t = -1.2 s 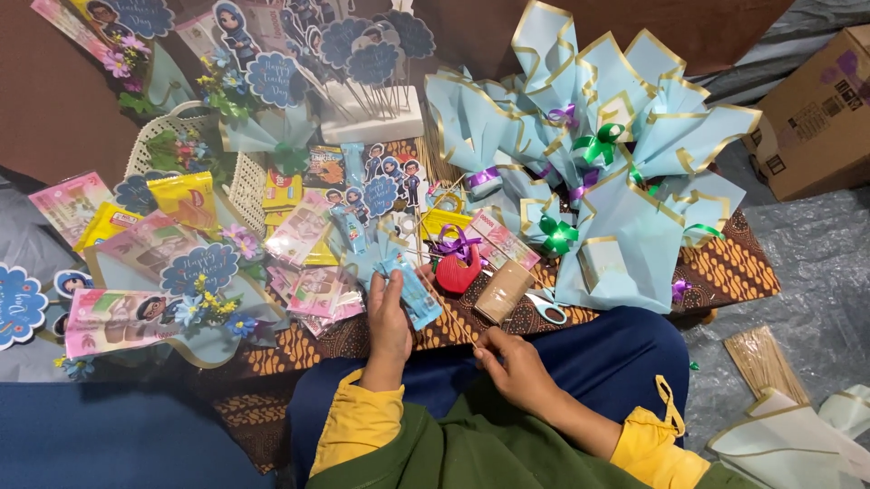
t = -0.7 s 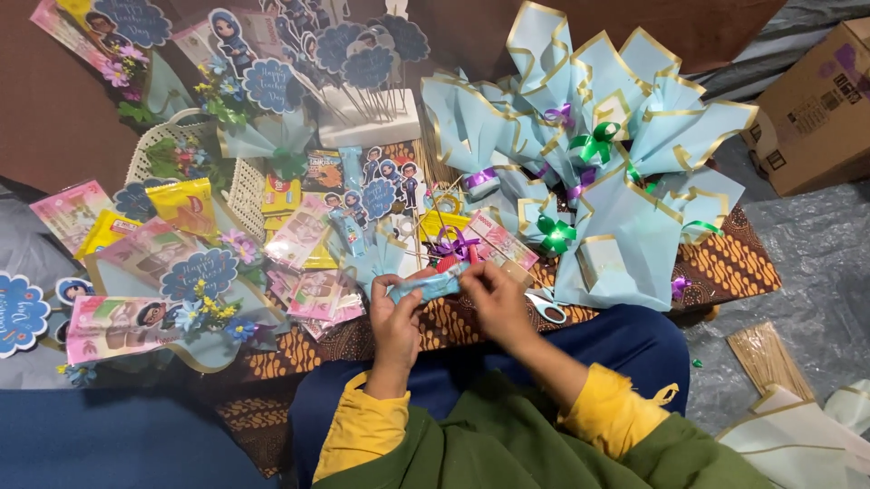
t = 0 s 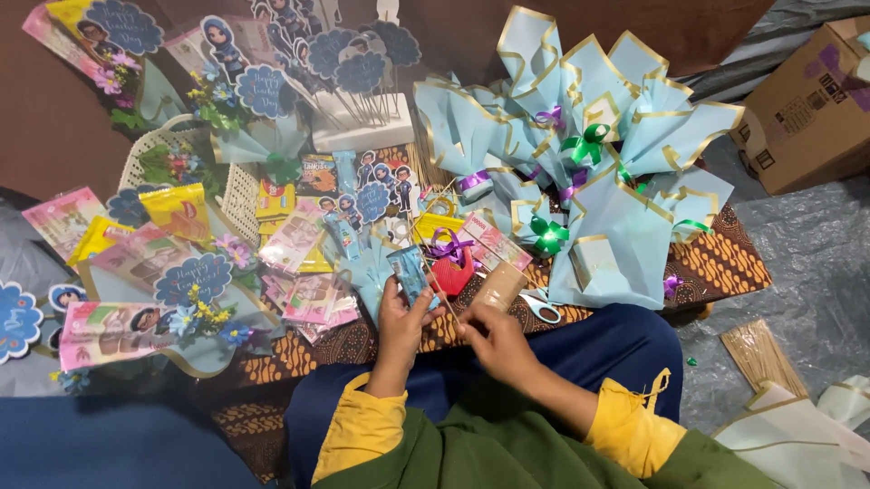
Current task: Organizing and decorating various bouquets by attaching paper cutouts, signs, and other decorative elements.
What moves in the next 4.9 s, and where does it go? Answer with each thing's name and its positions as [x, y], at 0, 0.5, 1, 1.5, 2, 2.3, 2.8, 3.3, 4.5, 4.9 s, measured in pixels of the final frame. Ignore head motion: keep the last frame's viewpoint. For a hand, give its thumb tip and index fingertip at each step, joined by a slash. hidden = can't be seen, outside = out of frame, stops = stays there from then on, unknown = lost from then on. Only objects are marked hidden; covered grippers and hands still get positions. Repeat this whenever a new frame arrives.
light blue snack packet: [412, 277] [407, 279] [412, 281] [410, 285] [419, 286] [420, 283] [419, 281] [412, 283] [412, 288] [429, 287]
thin wooden skewer: [443, 299] [444, 310] [446, 313] [457, 283] [487, 269] [450, 308] [439, 315] [434, 314] [423, 318] [440, 315]
left hand: [427, 290]/[412, 272] [417, 286]/[406, 268] [428, 289]/[416, 271] [421, 289]/[413, 276] [423, 287]/[418, 273] [428, 293]/[420, 276] [433, 292]/[422, 278] [427, 292]/[412, 274] [422, 302]/[416, 285] [443, 298]/[433, 279]
right hand: [457, 329]/[458, 323] [454, 351]/[456, 352] [453, 350]/[456, 353] [502, 271]/[503, 276] [539, 221]/[529, 228] [446, 308]/[441, 273] [435, 311]/[449, 286] [436, 332]/[448, 315] [457, 259]/[473, 263] [460, 253]/[477, 260]

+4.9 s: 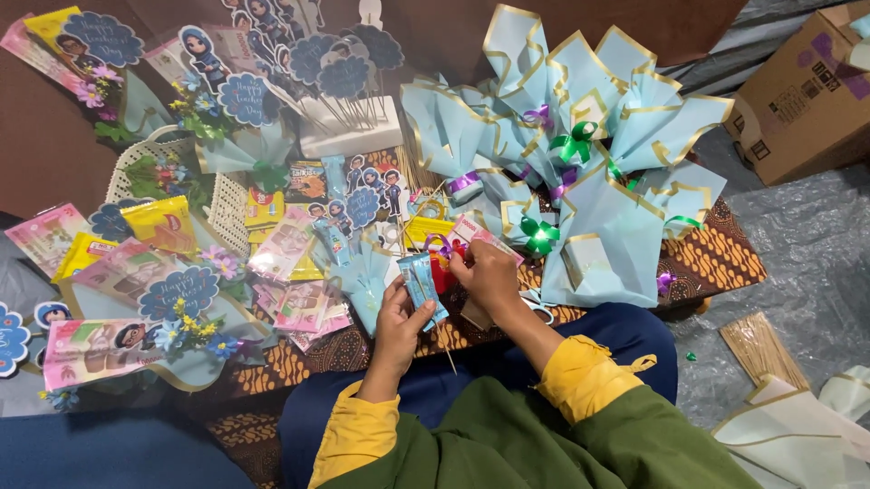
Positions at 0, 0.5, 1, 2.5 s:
light blue snack packet: [423, 291] [403, 298] [414, 317] [431, 319]
red tape dispenser: [446, 270] [415, 276] [429, 300] [444, 300]
left hand: [437, 302]/[427, 283] [418, 320]/[413, 299] [431, 336]/[428, 313] [425, 339]/[442, 305]
right hand: [453, 255]/[470, 262] [454, 254]/[457, 261] [450, 289]/[450, 294] [485, 280]/[484, 287]

